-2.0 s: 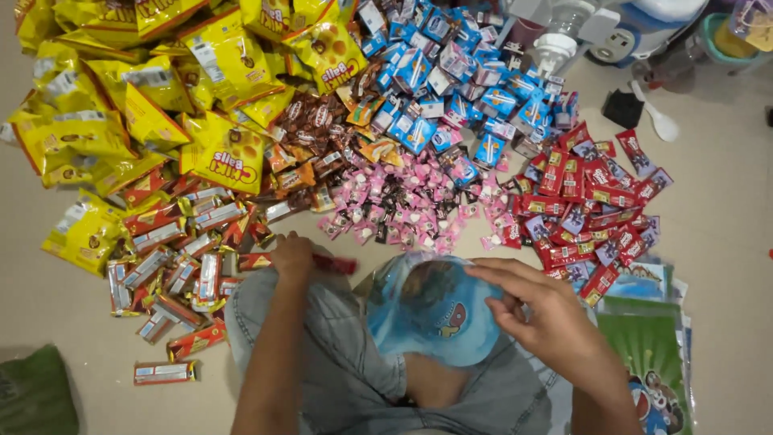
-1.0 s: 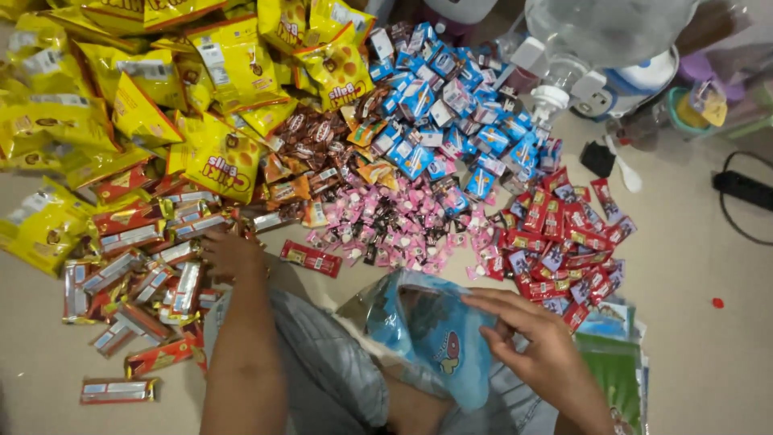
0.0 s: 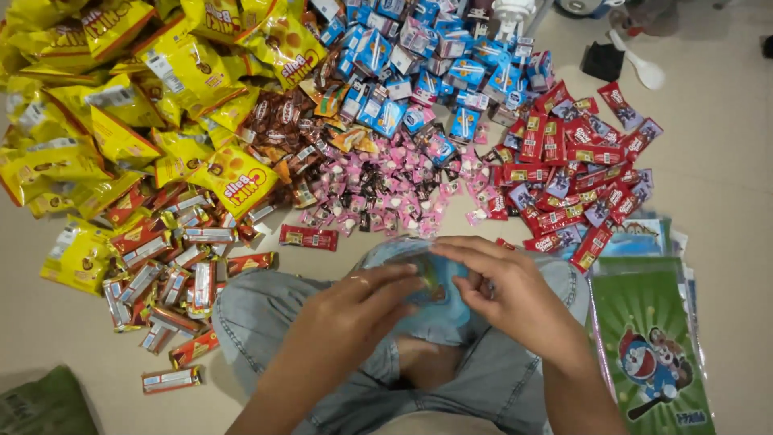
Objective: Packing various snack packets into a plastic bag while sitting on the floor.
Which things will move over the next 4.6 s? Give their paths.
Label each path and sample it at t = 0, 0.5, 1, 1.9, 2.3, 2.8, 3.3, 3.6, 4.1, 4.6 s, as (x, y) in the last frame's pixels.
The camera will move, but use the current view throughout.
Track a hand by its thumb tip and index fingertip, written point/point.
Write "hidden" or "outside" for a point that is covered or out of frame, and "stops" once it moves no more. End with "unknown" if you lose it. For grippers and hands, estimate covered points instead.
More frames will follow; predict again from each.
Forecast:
blue plastic gift bag: (423, 296) (387, 288) (375, 232) (409, 307) (392, 302) (418, 258) (416, 265) (401, 292) (427, 289) (400, 288)
brown chocolate snack packet: hidden hidden (275, 122) (383, 262) hidden hidden hidden hidden hidden hidden
yellow Chiki Balls packet: (121, 140) (121, 140) (121, 140) (121, 140) (121, 140) (122, 134) (80, 165) (138, 187) (381, 303) (400, 271)
left hand: (411, 309)/(416, 283) (279, 175)/(266, 157) (306, 157)/(286, 112) (380, 304)/(391, 286) (190, 203)/(188, 195) (158, 132)/(99, 150) (86, 193)/(72, 186) (125, 210)/(143, 190) (367, 332)/(362, 271) (387, 341)/(358, 248)
right hand: (455, 280)/(425, 248) (437, 279)/(407, 239) (416, 262)/(397, 238) (447, 285)/(420, 251) (441, 284)/(414, 250) (493, 261)/(480, 230) (472, 281)/(454, 238) (444, 269)/(416, 241) (455, 281)/(421, 236) (449, 269)/(416, 225)

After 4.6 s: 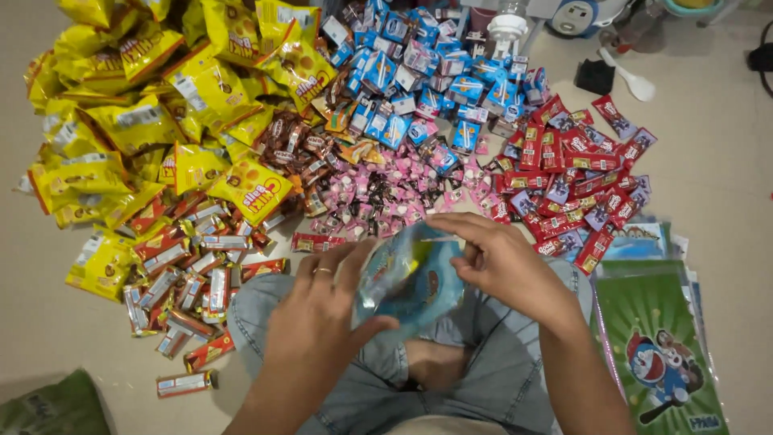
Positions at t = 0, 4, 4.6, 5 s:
green Doraemon gift bag: (658, 350) (635, 250) (440, 268) (436, 278)
right hand: (454, 263)/(423, 222) (571, 266)/(575, 257) (380, 336)/(370, 325) (379, 343)/(368, 330)

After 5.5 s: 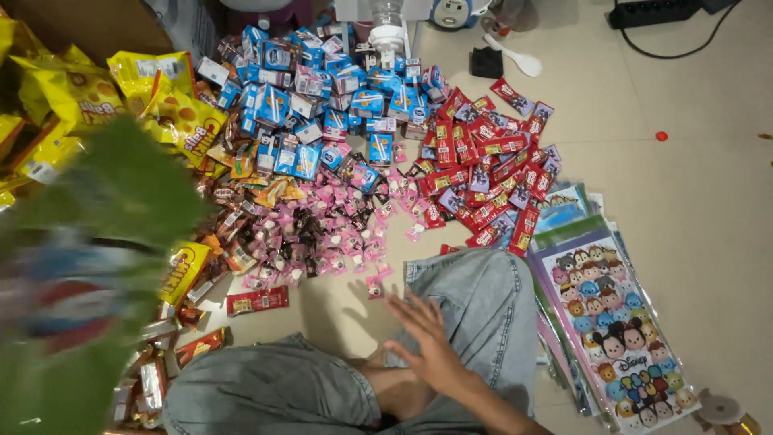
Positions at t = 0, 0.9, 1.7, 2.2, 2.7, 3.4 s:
green Doraemon gift bag: (351, 281) (296, 242) (285, 243) (287, 268) (338, 364) (351, 370)
blue milk carton: (360, 175) (360, 175) (382, 188) (409, 301) outside (375, 359)
right hand: (384, 344)/(387, 301) (399, 225)/(395, 212) (383, 201)/(389, 182) (428, 319)/(429, 269) outside/(397, 375) (387, 372)/(368, 327)

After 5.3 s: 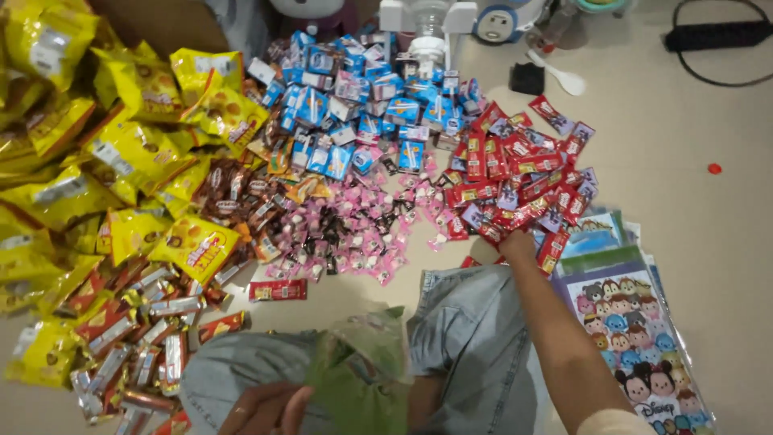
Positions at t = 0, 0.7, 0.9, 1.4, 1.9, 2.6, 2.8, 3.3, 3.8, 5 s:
green Doraemon gift bag: (362, 369) (362, 385) (360, 381) (366, 386) (363, 378) (359, 359) (349, 355) (360, 374) (356, 360) (343, 332)
red snack sachet: (498, 236) (408, 387) (373, 400) hidden hidden hidden hidden hidden hidden hidden
small pink candy: hidden hidden hidden hidden hidden (454, 235) (434, 247) (408, 287) hidden hidden
left hand: (301, 393)/(306, 396) (314, 391)/(315, 349) (316, 394)/(316, 352) (319, 388)/(315, 342) (308, 385)/(304, 344) (318, 384)/(317, 338) (313, 382)/(312, 336) (318, 386)/(315, 339) (320, 376)/(313, 324) (272, 363)/(269, 315)
right hand: (505, 243)/(508, 247) (437, 393)/(428, 373) (385, 408)/(373, 392) outside outside (450, 248)/(447, 247) (436, 242)/(433, 238) (405, 294)/(400, 283) (404, 244)/(391, 231) (398, 305)/(371, 283)

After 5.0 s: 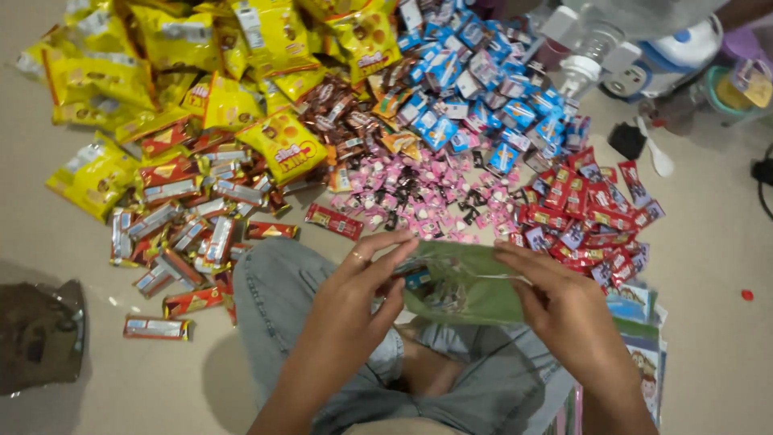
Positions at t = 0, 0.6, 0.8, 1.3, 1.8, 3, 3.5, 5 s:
green Doraemon gift bag: (465, 284) (443, 271) (451, 276) (469, 295) (464, 289) (456, 279) (494, 337) (475, 297)
yellow Chiki Balls packet: (281, 145) (281, 145) (281, 145) (281, 145) (281, 145) (259, 150) (506, 275) (475, 289)
red and gold wafer bar: (220, 239) (216, 232) (211, 215) (496, 278) hidden hidden hidden hidden
left hand: (399, 282)/(420, 238) (233, 230)/(208, 236) (218, 214)/(201, 213) (488, 295)/(501, 262) (297, 153)/(285, 137) (296, 182)/(274, 153) (389, 237)/(487, 255) (421, 308)/(419, 304)
right hand: (513, 283)/(494, 253) (496, 289)/(477, 240) (498, 294)/(480, 245) (510, 297)/(492, 247) (503, 295)/(485, 247) (499, 303)/(481, 249) (519, 318)/(508, 258) (527, 323)/(505, 278)

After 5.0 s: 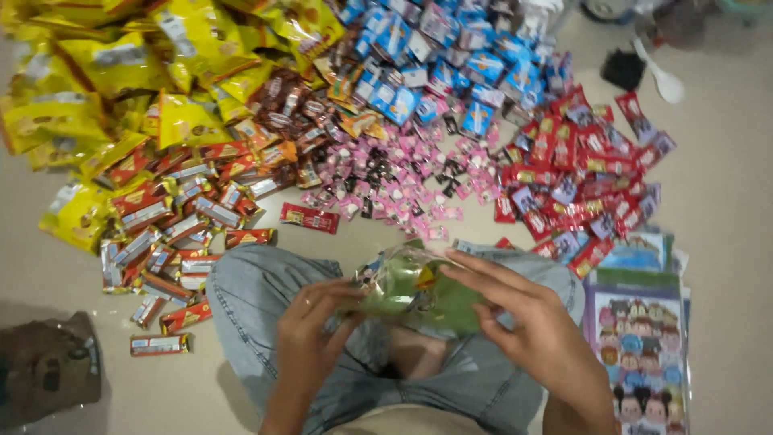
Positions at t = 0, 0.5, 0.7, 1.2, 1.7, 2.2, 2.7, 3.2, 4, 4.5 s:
green Doraemon gift bag: (417, 290) (403, 297) (398, 291) (394, 290) (408, 313) (403, 315) (397, 316) (386, 313) (389, 307) (376, 256)
yellow Chiki Balls packet: (420, 280) (413, 290) (409, 282) (404, 285) (416, 308) (399, 303) (396, 308) (364, 311) (393, 289) (371, 240)
left hand: (364, 309)/(361, 305) (372, 326)/(343, 325) (341, 307)/(339, 328) (393, 375)/(393, 337) (375, 361)/(376, 369) (400, 362)/(402, 317) (380, 346)/(366, 357) (350, 356)/(356, 314) (323, 246)/(340, 245) (334, 156)/(335, 130)
right hand: (476, 309)/(441, 267) (463, 328)/(436, 269) (459, 334)/(429, 271) (447, 348)/(419, 270) (454, 346)/(431, 281) (432, 351)/(406, 289) (435, 357)/(405, 292) (443, 375)/(419, 302) (446, 299)/(455, 227) (440, 261)/(446, 191)

